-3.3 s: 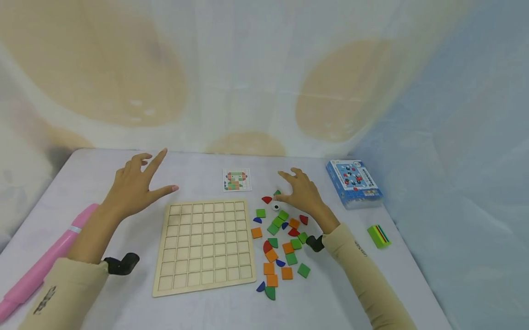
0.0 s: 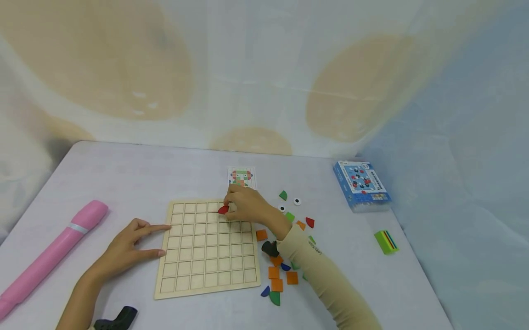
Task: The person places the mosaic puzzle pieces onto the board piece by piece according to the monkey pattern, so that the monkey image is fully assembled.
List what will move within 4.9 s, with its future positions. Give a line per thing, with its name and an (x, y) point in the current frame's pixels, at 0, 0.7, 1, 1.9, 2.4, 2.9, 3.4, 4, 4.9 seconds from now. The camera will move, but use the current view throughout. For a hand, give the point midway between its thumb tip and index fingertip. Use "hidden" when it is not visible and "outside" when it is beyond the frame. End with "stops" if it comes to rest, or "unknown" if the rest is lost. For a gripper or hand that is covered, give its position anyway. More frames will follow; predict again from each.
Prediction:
red quarter-circle piece: (223, 210) (191, 217) stops
green square piece: (289, 219) (289, 219) (289, 219) (289, 219) (289, 219) (289, 219) (289, 219) (289, 216) (255, 210)
right hand: (227, 211) (195, 217) (191, 216) (193, 217) (197, 214) (247, 202) (286, 213) (291, 219) (258, 213)

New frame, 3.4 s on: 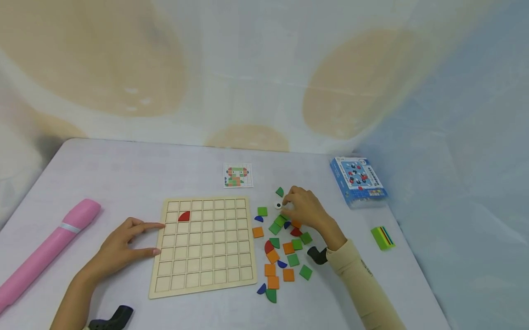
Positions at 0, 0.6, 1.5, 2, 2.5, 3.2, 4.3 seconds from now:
green square piece: (284, 217) (286, 213) (251, 208) (219, 213) (198, 215) stops
right hand: (283, 210) (288, 216) (254, 210) (223, 215) (204, 215) (200, 216) (260, 209)

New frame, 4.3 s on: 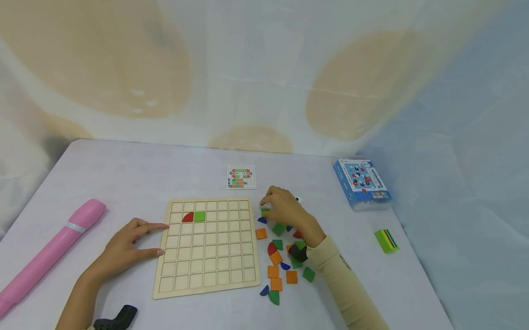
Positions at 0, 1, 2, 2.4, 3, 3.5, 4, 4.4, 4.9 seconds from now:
green square piece: (265, 212) (248, 213) (213, 215) stops
right hand: (263, 211) (251, 215) (216, 215) (214, 218) (231, 216) (270, 216) (284, 223) stops

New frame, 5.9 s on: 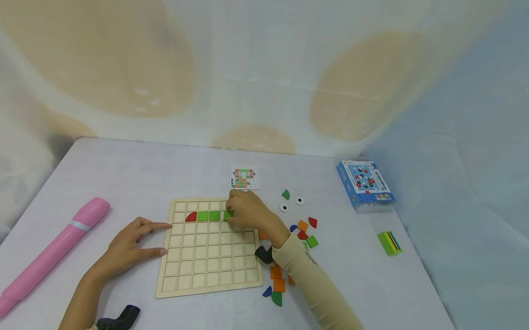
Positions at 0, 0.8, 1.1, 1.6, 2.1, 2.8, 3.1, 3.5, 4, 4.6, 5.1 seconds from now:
right hand: (229, 216) (226, 217) (243, 214) (282, 199) (290, 195) (316, 220) (316, 225) (316, 224) (318, 224) (314, 224) (314, 227)

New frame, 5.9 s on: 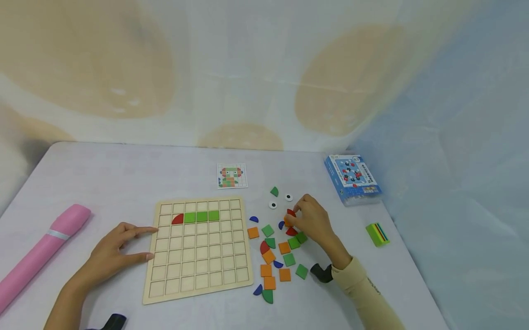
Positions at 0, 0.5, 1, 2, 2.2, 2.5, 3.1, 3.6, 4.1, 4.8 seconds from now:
red quarter-circle piece: (291, 213) (245, 208) (226, 211) stops
blue semicircle piece: (254, 219) (254, 219) (254, 219) (254, 219) (254, 219) (254, 219) (254, 219) (254, 219) (253, 219) (197, 225)
right hand: (291, 217) (246, 213) (230, 216) (229, 215) (230, 215) (230, 218) (256, 206) (261, 214) (255, 221) (199, 227)

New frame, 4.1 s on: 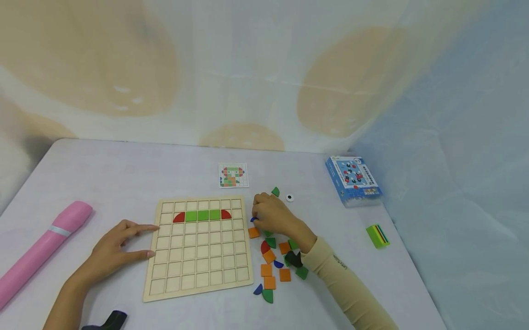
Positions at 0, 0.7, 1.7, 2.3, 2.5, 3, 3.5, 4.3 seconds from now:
blue semicircle piece: (254, 219) (198, 224) (168, 229) stops
right hand: (256, 221) (200, 226) (169, 226) (172, 225) (176, 225) (171, 231) (167, 229) (173, 227)

